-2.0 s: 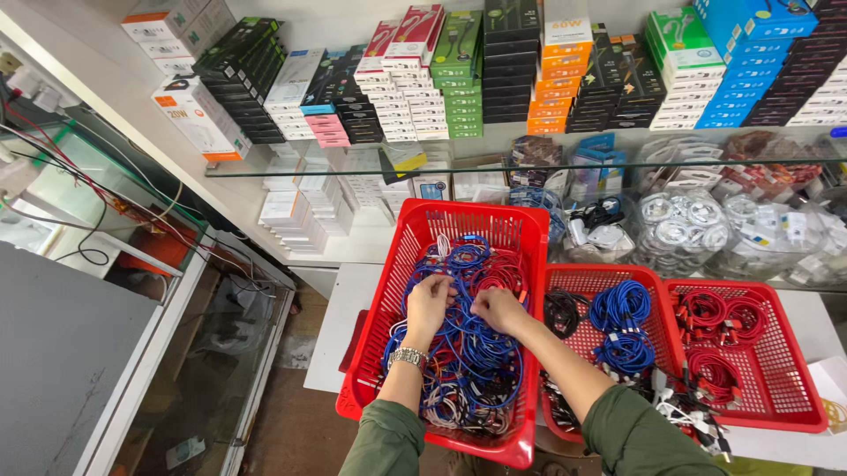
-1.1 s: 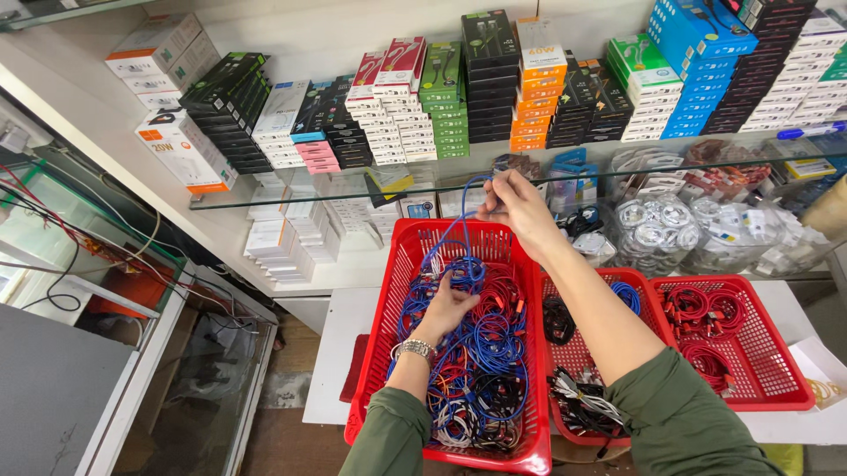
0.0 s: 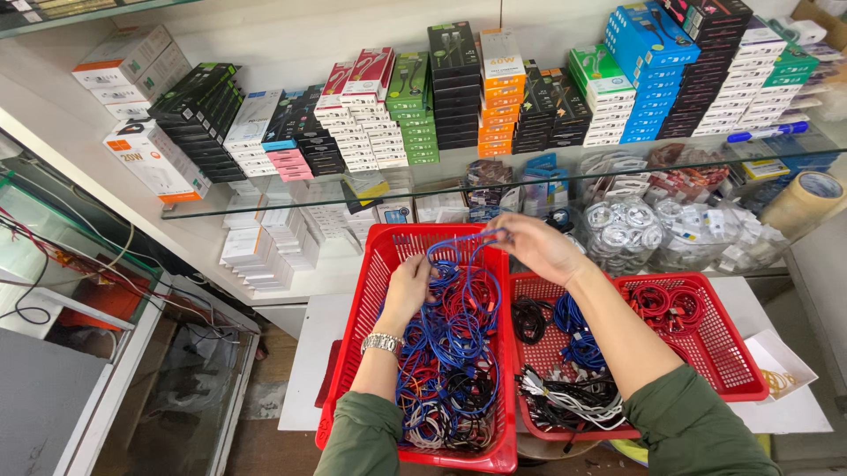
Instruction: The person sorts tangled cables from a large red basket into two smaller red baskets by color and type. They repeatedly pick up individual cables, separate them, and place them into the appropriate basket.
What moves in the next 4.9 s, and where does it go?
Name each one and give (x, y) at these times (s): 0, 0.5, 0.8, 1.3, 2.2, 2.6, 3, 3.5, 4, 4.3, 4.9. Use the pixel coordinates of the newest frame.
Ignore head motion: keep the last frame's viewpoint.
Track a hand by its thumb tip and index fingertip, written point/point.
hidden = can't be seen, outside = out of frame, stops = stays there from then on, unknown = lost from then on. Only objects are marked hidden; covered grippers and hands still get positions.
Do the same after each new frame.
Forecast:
blue cable: (457, 249) (444, 242) (434, 266) (432, 256) (423, 254) (461, 249) (442, 269) (436, 273) (417, 266) (398, 272) (392, 264)
left hand: (429, 259)/(433, 278) (340, 234)/(356, 247) (443, 255)/(455, 260) (359, 241)/(368, 262) (352, 239)/(366, 238) (420, 248)/(427, 253) (403, 254)/(418, 263) (422, 271)/(431, 286) (399, 259)/(412, 265) (405, 268)/(405, 275) (412, 265)/(410, 274)
right hand: (504, 222)/(507, 235) (529, 239)/(545, 251) (478, 247)/(488, 256) (496, 263)/(503, 260) (542, 269)/(544, 269) (567, 295)/(573, 268) (465, 282)/(467, 275) (447, 283)/(443, 266) (455, 276)/(450, 279) (425, 313)/(418, 320) (447, 301)/(442, 300)

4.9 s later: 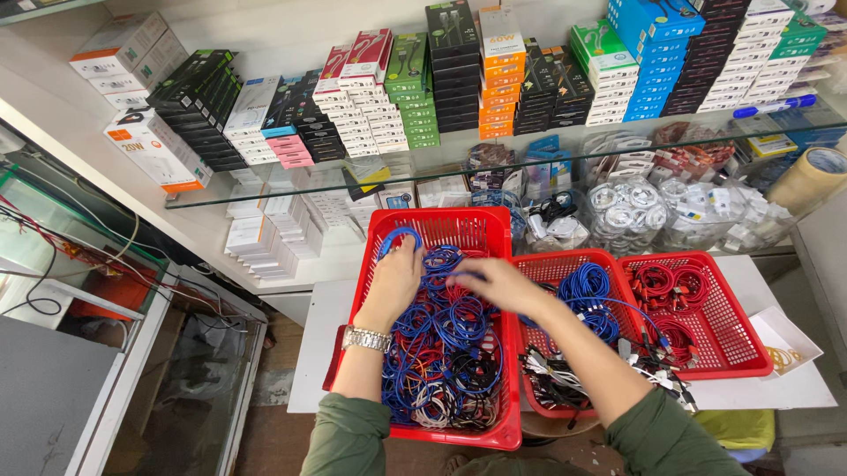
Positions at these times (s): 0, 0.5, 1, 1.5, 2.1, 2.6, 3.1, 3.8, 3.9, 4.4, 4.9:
blue cable: (402, 246) (413, 246) (420, 249) (432, 280) (446, 278) (468, 272) (480, 278) (543, 280) (563, 284) (590, 314) (589, 320)
left hand: (423, 246)/(420, 255) (423, 233)/(435, 242) (415, 233)/(430, 237) (439, 294)/(431, 294) (455, 271)/(452, 286) (462, 267)/(469, 269) (467, 275)/(473, 274) (534, 277)/(531, 275) (552, 282)/(546, 277) (585, 319)/(578, 305) (589, 320)/(578, 317)
right hand: (458, 281)/(453, 281) (444, 306)/(434, 305) (448, 299)/(439, 300) (512, 249)/(509, 247) (470, 289)/(469, 285) (483, 262)/(471, 257) (502, 268)/(498, 261) (563, 277)/(553, 264) (578, 282)/(571, 262) (618, 310)/(609, 297) (613, 305)/(611, 306)

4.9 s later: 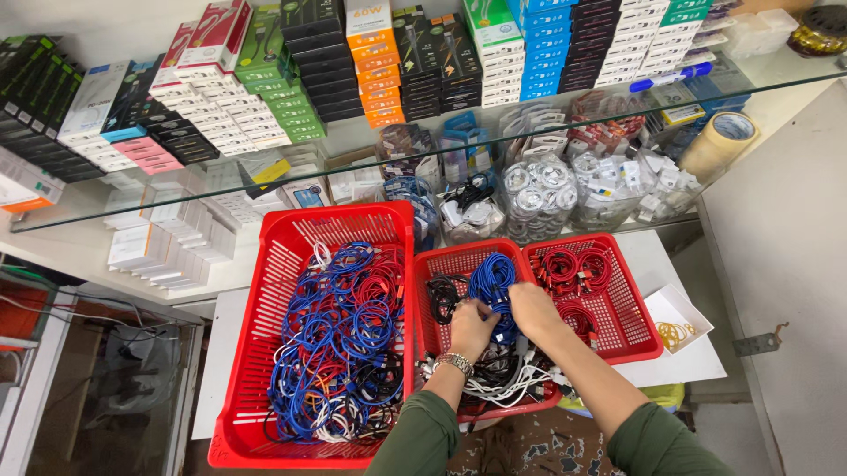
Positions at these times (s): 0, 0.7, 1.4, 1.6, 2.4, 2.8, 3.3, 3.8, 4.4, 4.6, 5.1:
tangled bunch of blue and red cables: (339, 338) (339, 338) (322, 339) (319, 340) (321, 342) (288, 310) (299, 339) (305, 340) (296, 339) (324, 341) (273, 364)
left hand: (497, 317)/(486, 314) (307, 304)/(312, 304) (266, 310)/(277, 299) (277, 307)/(288, 302) (307, 338)/(303, 316) (288, 271)/(286, 245) (288, 309)/(290, 301) (333, 323)/(330, 313) (270, 296)/(264, 288) (305, 295)/(291, 282) (267, 283)/(260, 281)
right hand: (519, 300)/(518, 300) (348, 303)/(351, 295) (304, 346)/(303, 324) (338, 311)/(340, 297) (343, 327)/(343, 302) (354, 315)/(352, 282) (317, 323)/(315, 307) (345, 295)/(352, 290) (347, 262)/(348, 258) (369, 328)/(374, 325) (318, 303)/(319, 282)

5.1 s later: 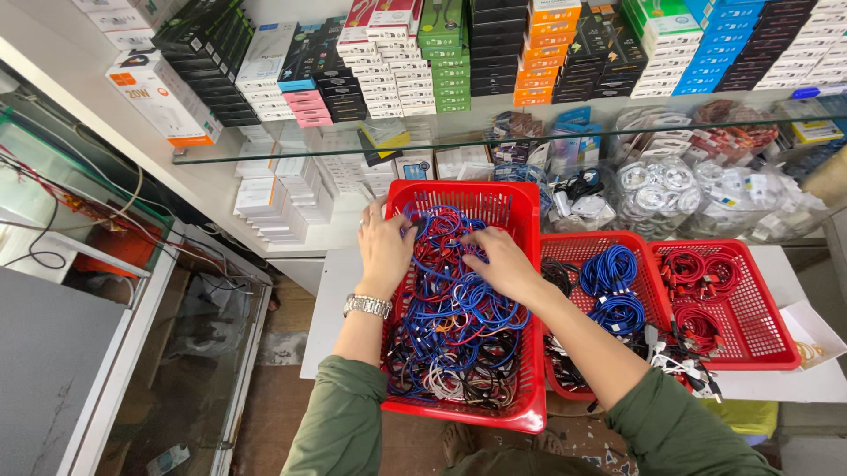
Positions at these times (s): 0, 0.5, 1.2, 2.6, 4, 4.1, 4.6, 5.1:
black cable: hidden (469, 207) (495, 242) (386, 230) (485, 201) (501, 226) (493, 233) (502, 231)
tangled bunch of blue and red cables: (454, 301) (471, 317) stops
left hand: (413, 234)/(406, 231) (401, 251)/(402, 244) (460, 269)/(457, 262) (373, 248)/(380, 242) (468, 233)/(476, 235) (480, 232)/(486, 237) (486, 243)/(501, 248) (478, 226)/(492, 236)
right hand: (464, 259)/(464, 240) (485, 203)/(485, 202) (507, 254)/(511, 257) (429, 192)/(422, 190) (507, 237)/(497, 248) (505, 248)/(501, 259) (522, 207)/(523, 215) (584, 274)/(586, 279)

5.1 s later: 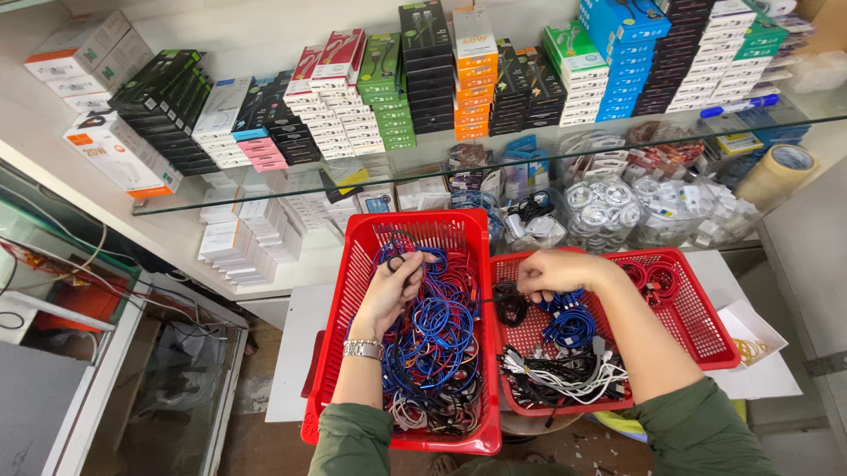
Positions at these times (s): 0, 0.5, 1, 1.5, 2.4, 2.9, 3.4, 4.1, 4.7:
black cable: (443, 258) (444, 259) (440, 244) (448, 243) (421, 245) (377, 259) (380, 257) (388, 256) (404, 246)
left hand: (417, 255)/(432, 264) (429, 272)/(430, 271) (416, 263)/(416, 274) (434, 243)/(446, 256) (386, 261)/(400, 275) (376, 254)/(387, 251) (378, 245)/(392, 248) (379, 237)/(387, 226) (368, 226)/(377, 221)
right hand: (523, 291)/(527, 296) (475, 246)/(471, 251) (510, 221)/(508, 225) (458, 246)/(448, 224) (481, 223)/(482, 225) (399, 303)/(394, 317) (411, 338)/(404, 345) (411, 336)/(403, 348) (432, 284)/(422, 288)

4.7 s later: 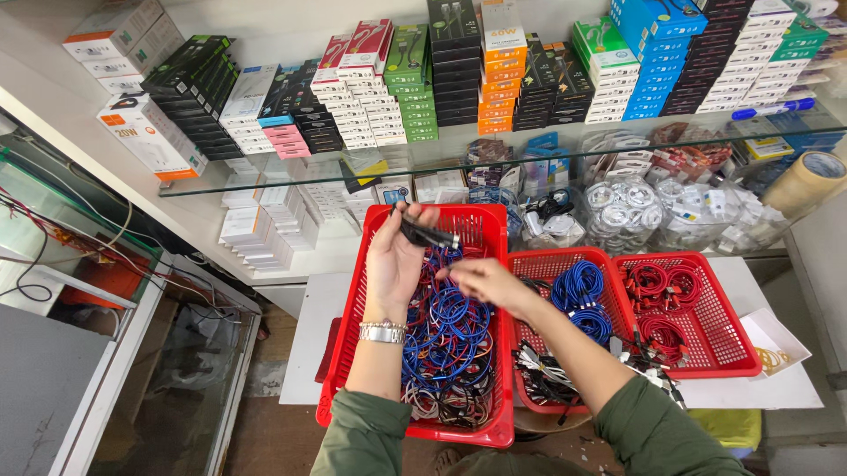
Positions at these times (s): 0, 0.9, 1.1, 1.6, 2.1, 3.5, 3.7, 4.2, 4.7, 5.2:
black cable: (426, 235) (424, 243) (445, 277) (458, 267) (480, 275) (532, 261) (536, 263) (546, 267) (545, 282) (522, 278)
left hand: (393, 213)/(402, 208) (431, 233)/(433, 233) (452, 262)/(455, 281) (440, 266)/(450, 261) (466, 270)/(473, 271) (517, 264)/(523, 265) (525, 262)/(525, 263) (533, 266)/(533, 264) (535, 276)/(527, 267) (524, 310)/(519, 305)
right hand: (451, 275)/(441, 278) (443, 308)/(435, 306) (460, 270)/(457, 265) (478, 258)/(466, 246) (513, 263)/(503, 259) (556, 273)/(546, 261) (553, 265)/(544, 260) (555, 269)/(549, 266) (557, 280)/(552, 267) (545, 281)/(542, 271)

